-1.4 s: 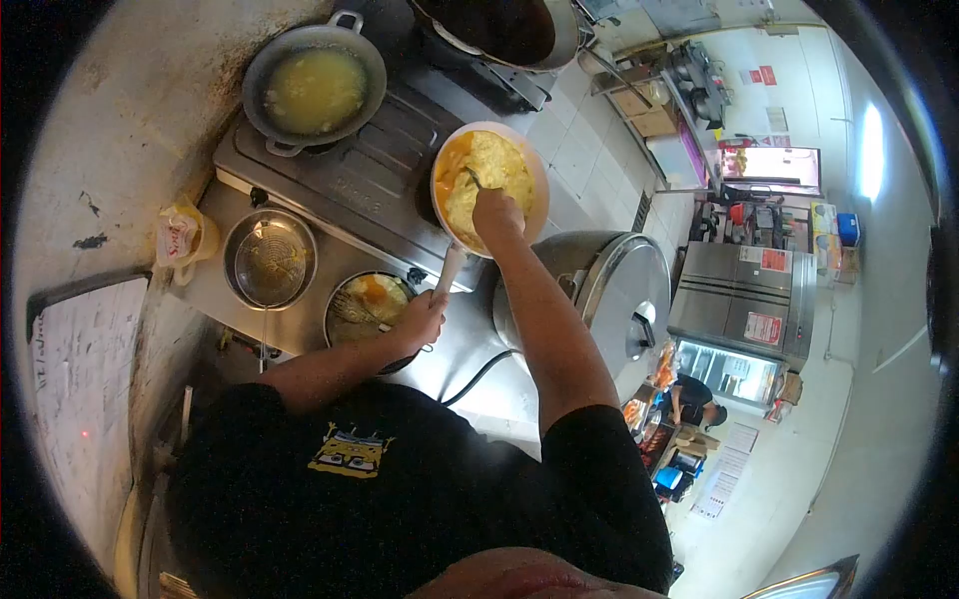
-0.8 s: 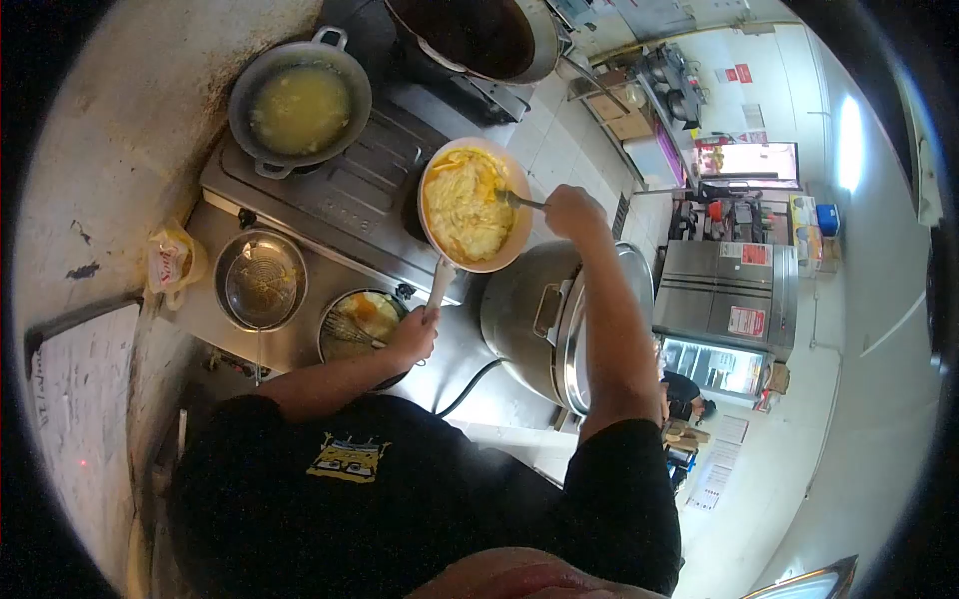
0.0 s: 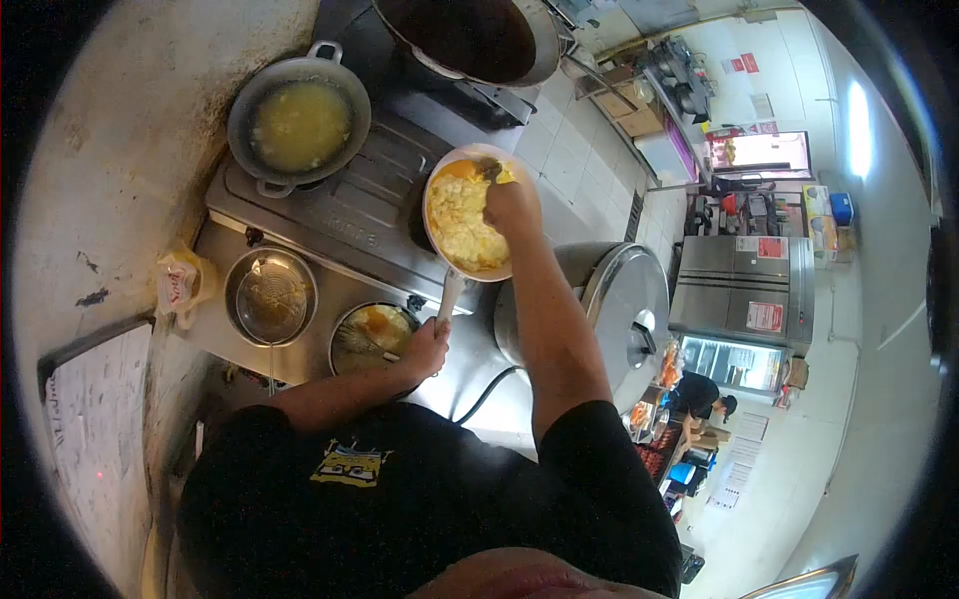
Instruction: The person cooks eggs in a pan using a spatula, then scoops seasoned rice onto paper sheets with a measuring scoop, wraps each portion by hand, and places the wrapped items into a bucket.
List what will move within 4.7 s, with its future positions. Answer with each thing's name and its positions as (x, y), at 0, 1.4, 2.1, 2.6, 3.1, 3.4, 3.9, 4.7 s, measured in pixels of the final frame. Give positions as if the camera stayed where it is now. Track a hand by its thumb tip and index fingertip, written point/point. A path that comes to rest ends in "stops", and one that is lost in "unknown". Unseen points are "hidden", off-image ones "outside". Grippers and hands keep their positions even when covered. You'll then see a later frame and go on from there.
dark spatula: (491, 172) (516, 221) (495, 214) (493, 271) (501, 269) (497, 270) (495, 324) (372, 360)
left hand: (448, 323)/(445, 333) (447, 322)/(443, 334) (445, 323)/(444, 332) (447, 321)/(444, 330) (448, 323)/(445, 333) (450, 324)/(446, 334) (426, 398)/(407, 396) (374, 444)/(356, 442)
right hand: (492, 206)/(498, 207) (546, 237)/(545, 231) (503, 239)/(506, 236) (488, 317)/(491, 302) (492, 315)/(498, 300) (491, 314)/(499, 298) (488, 357)/(479, 340) (399, 387)/(399, 366)

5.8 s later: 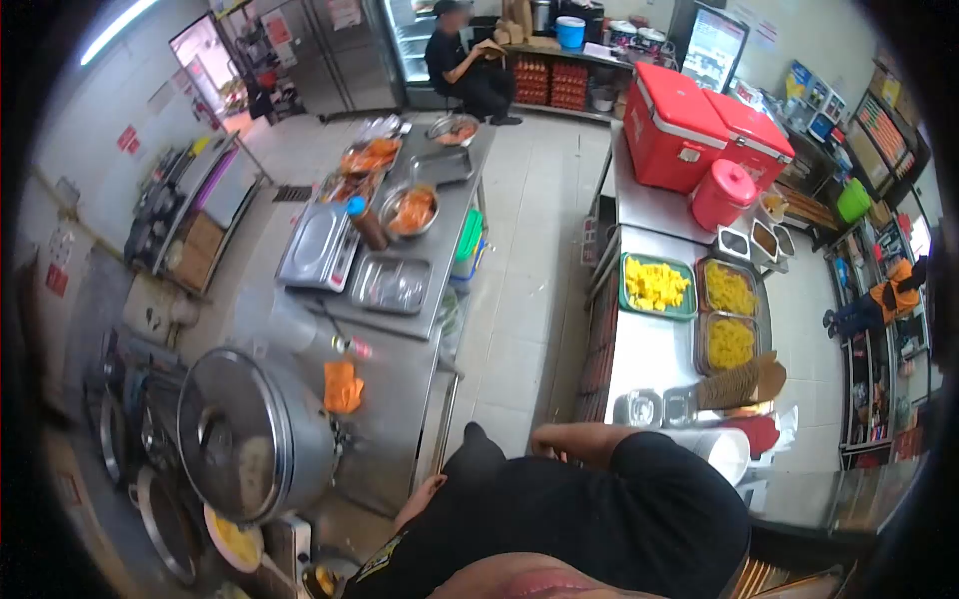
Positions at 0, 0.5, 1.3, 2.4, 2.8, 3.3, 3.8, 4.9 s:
left hand: (443, 487)/(449, 478) (487, 315)/(480, 321) (500, 166)/(498, 176) (550, 70)/(549, 74) (550, 64)/(546, 69) (601, 43)/(601, 46) (626, 48)/(625, 49) (626, 48)/(625, 49)
right hand: (543, 466)/(544, 466) (568, 352)/(564, 353) (572, 134)/(570, 136) (621, 83)/(624, 88) (635, 43)/(640, 46) (644, 48)/(646, 51) stops

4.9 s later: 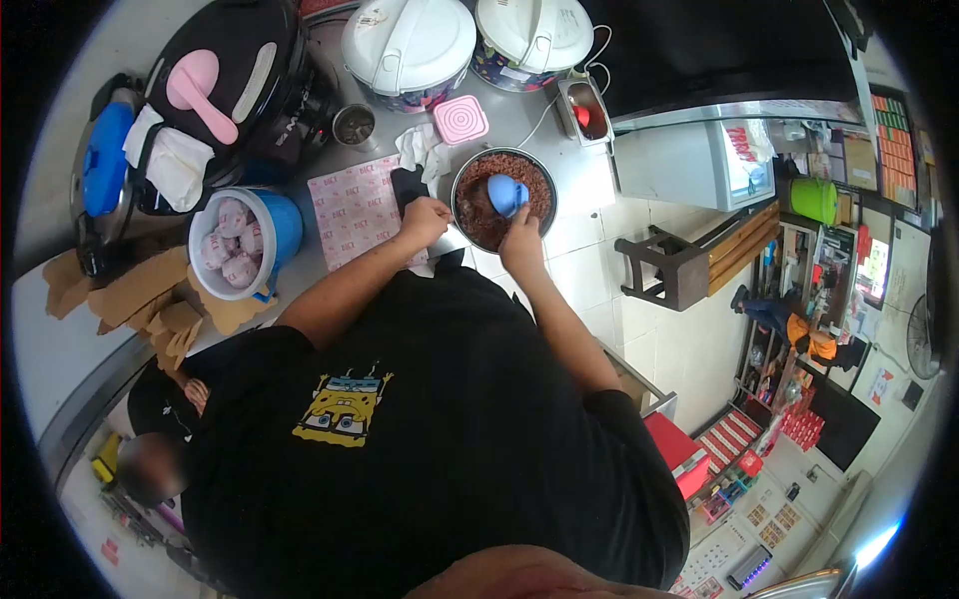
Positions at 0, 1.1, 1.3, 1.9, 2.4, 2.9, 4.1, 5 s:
blue measuring scoop: (508, 196) (484, 203) (501, 191) (494, 199) (484, 206) (480, 208) (371, 216) (482, 229)
left hand: (453, 218)/(449, 216) (454, 213)/(447, 208) (432, 222)/(424, 222) (435, 228)/(428, 224) (452, 220)/(448, 216) (453, 218)/(449, 214) (357, 265)/(344, 269) (350, 251)/(350, 248)
right hand: (512, 233)/(530, 204) (510, 217)/(511, 223) (526, 213)/(523, 223) (513, 226)/(519, 204) (504, 222)/(506, 222) (503, 219)/(503, 220) (396, 254)/(371, 230) (463, 244)/(480, 214)

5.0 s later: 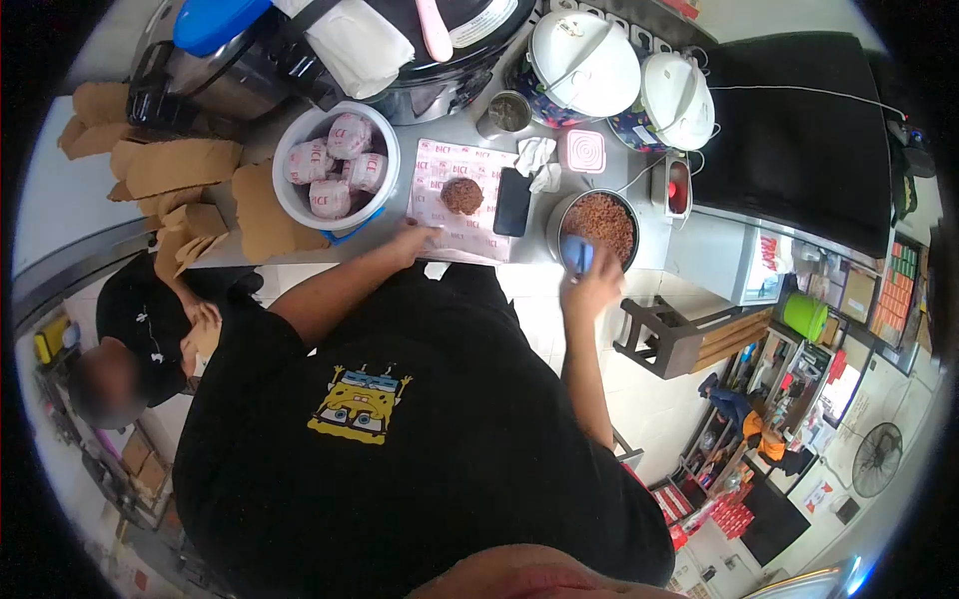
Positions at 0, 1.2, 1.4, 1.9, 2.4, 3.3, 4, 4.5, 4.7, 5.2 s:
pink printed wrapping paper: (462, 202) (445, 222) (440, 221) (444, 222) (436, 221) (450, 238) (452, 238) (442, 236) (443, 224) (444, 235)
left hand: (433, 226)/(430, 222) (392, 260)/(408, 254) (394, 241)/(393, 244) (427, 244)/(420, 214) (442, 274)/(450, 236) (433, 271)/(445, 239) (438, 265)/(445, 240) (413, 234)/(417, 228) (420, 219)/(419, 210) (420, 247)/(419, 235)
right hand: (572, 264)/(601, 245) (490, 263)/(479, 254) (482, 250)/(477, 246) (486, 223)/(488, 230) (455, 194)/(461, 177) (488, 226)/(489, 219) (482, 235)/(484, 221) (470, 242)/(469, 232) (470, 220)/(475, 216) (461, 248)/(464, 239)

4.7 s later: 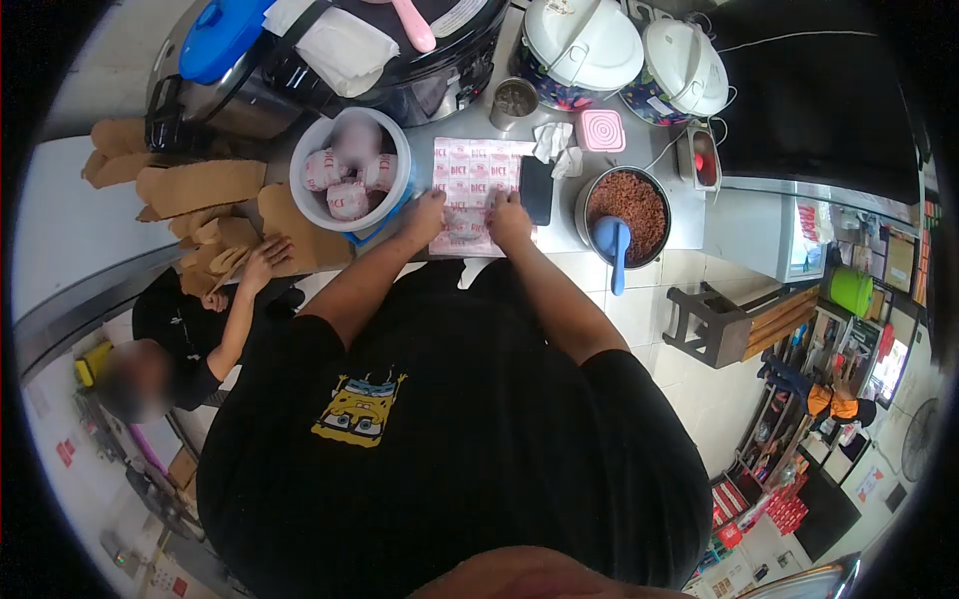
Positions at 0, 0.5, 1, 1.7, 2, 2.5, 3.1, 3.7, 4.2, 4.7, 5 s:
blue measuring scoop: (613, 244) (613, 244) (613, 244) (613, 244) (613, 244) (613, 244) (613, 244) (613, 244) (613, 244) (623, 242) (651, 219)
pink printed wrapping paper: (466, 219) (467, 229) (459, 224) (486, 181) (429, 212) (374, 190) (363, 174) hidden hidden hidden hidden
left hand: (443, 217)/(442, 208) (446, 243)/(443, 232) (452, 214)/(440, 218) (472, 216)/(478, 178) (431, 244)/(423, 204) (375, 210)/(359, 163) (401, 193)/(385, 156) (367, 193)/(362, 139) (368, 202)/(361, 145) (351, 186)/(328, 191) (551, 201)/(514, 196)
right hand: (493, 212)/(498, 207) (486, 240)/(488, 231) (472, 227)/(470, 225) (471, 191)/(491, 179) (447, 210)/(431, 179) (370, 174)/(368, 151) (505, 175)/(518, 158) (364, 189)/(364, 157) (375, 191)/(370, 159) (618, 267)/(633, 256) (663, 244)/(659, 245)

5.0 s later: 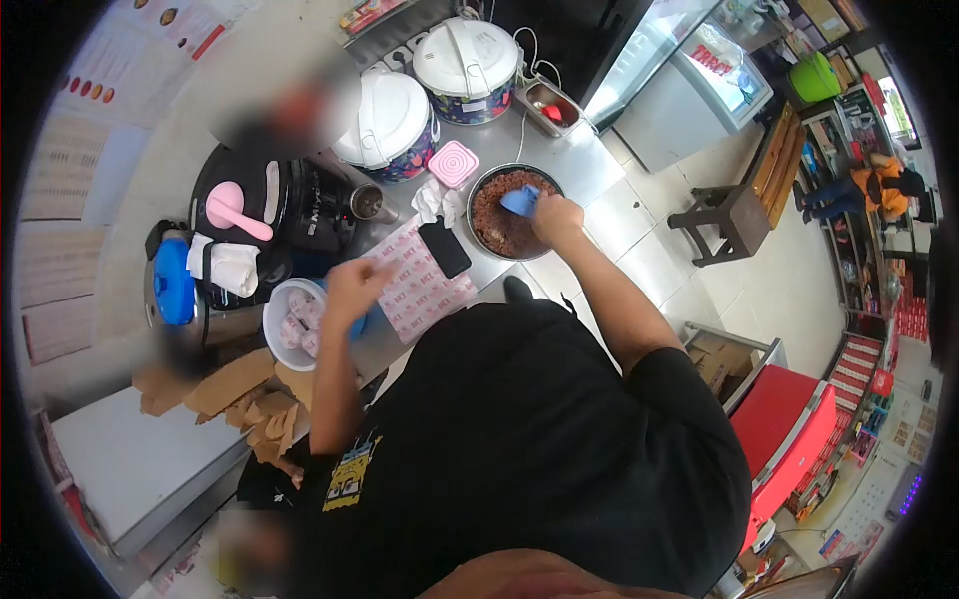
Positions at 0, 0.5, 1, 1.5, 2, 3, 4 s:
blue measuring scoop: (521, 201) (533, 197) (529, 218) (508, 223) (519, 179) (526, 177) (510, 210)
left hand: (391, 268)/(373, 282) (490, 250)/(489, 257) (506, 254)/(510, 261) (502, 251)/(506, 258) (463, 224)/(455, 212) (469, 213)/(467, 184) (473, 221)/(471, 218)
right hand: (542, 212)/(545, 214) (552, 204)/(556, 194) (547, 226)/(552, 221) (534, 216)/(537, 217) (541, 199)/(538, 171) (528, 201)/(547, 184) (536, 231)/(533, 205)

